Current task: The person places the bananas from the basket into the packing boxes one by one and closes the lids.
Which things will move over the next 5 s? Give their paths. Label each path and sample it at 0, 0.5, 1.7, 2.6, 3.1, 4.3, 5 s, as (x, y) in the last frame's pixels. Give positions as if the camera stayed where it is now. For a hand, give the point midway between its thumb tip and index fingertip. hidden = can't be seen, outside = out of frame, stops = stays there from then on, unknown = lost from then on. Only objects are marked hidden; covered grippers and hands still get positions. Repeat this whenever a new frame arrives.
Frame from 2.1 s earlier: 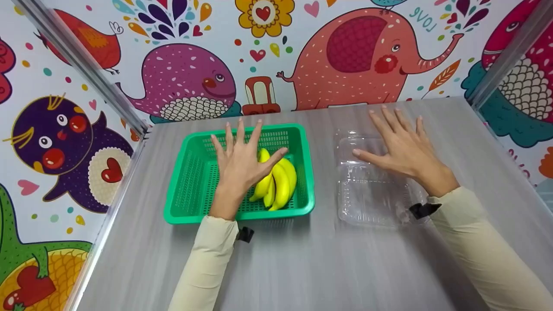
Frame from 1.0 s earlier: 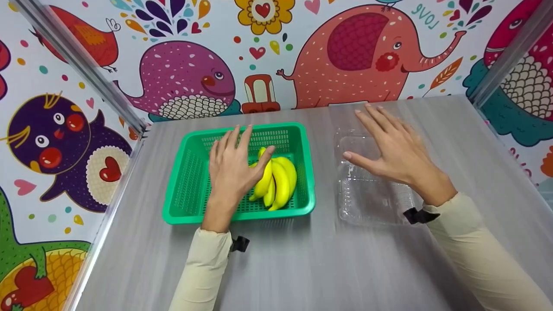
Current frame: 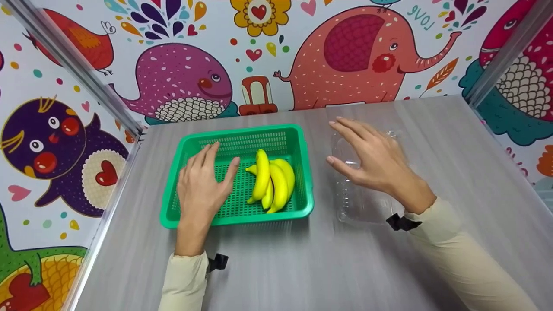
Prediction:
left hand: (228, 155) (214, 163) (188, 170) (179, 179) stops
right hand: (329, 147) (314, 156) (287, 170) (276, 177) (273, 182) (274, 185) (277, 187)

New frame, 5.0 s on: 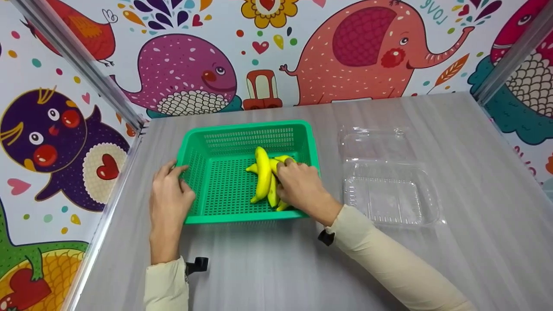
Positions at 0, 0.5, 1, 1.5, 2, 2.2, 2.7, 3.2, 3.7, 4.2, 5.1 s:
yellow banana: (281, 177) (278, 171) (279, 165) (284, 166) (289, 166) (292, 167) (305, 165) (318, 163) (331, 163) (351, 165) (376, 172)
right hand: (284, 183) (278, 177) (279, 170) (281, 172) (286, 172) (290, 171) (302, 169) (315, 168) (326, 168) (346, 169) (371, 177)

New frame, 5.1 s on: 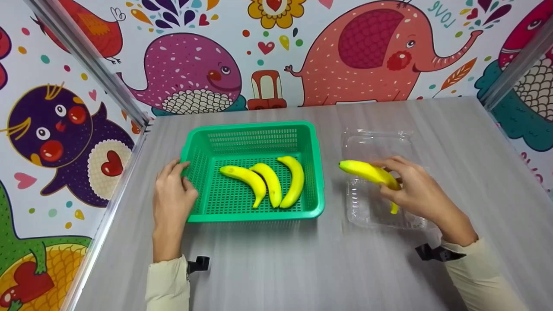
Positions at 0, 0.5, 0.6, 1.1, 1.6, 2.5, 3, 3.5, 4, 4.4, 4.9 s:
yellow banana: (379, 175) (385, 178) (386, 179) (391, 181) (389, 183) (387, 183) (385, 183) stops
right hand: (374, 180) (380, 185) (381, 186) (387, 189) (388, 190) (388, 190) (388, 190) (387, 189) (380, 185) (370, 184) (348, 186)

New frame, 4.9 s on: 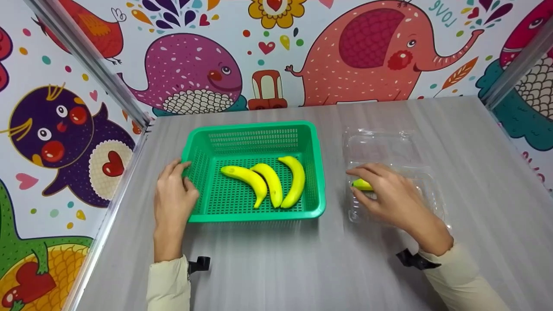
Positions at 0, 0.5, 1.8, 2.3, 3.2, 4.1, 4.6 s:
right hand: (349, 186) (323, 186) (283, 190) (273, 188) (261, 191) (270, 189) (276, 184)

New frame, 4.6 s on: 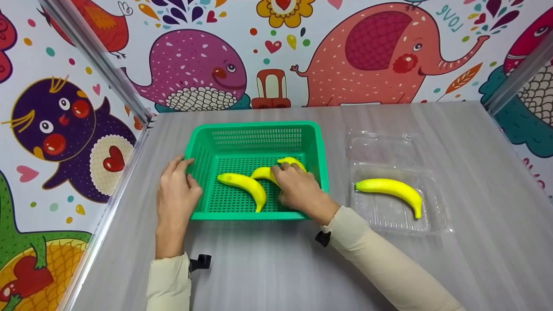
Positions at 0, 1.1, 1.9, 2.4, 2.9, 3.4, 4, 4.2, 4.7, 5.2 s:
yellow banana: (275, 175) (272, 167) (317, 158) (362, 164) (389, 179) (388, 196) (388, 198) stops
right hand: (279, 184) (279, 174) (322, 169) (368, 175) (394, 192) (397, 206) (396, 208) (395, 209) (394, 209) (380, 200)

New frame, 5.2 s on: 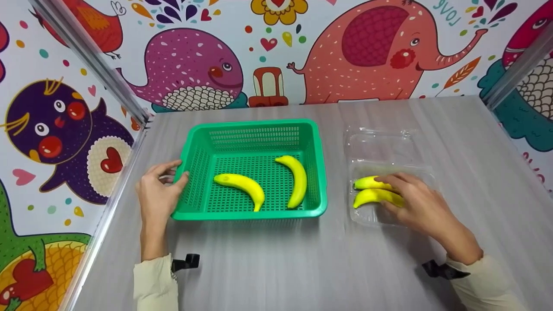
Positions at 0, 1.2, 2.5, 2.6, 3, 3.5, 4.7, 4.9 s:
yellow banana: (300, 180) (300, 180) (299, 179) (299, 179) (298, 179) (296, 178) (285, 171) (284, 169)
right hand: (379, 197) (292, 169) (286, 171) (286, 172) (291, 172) (290, 176) (284, 172) (284, 170)

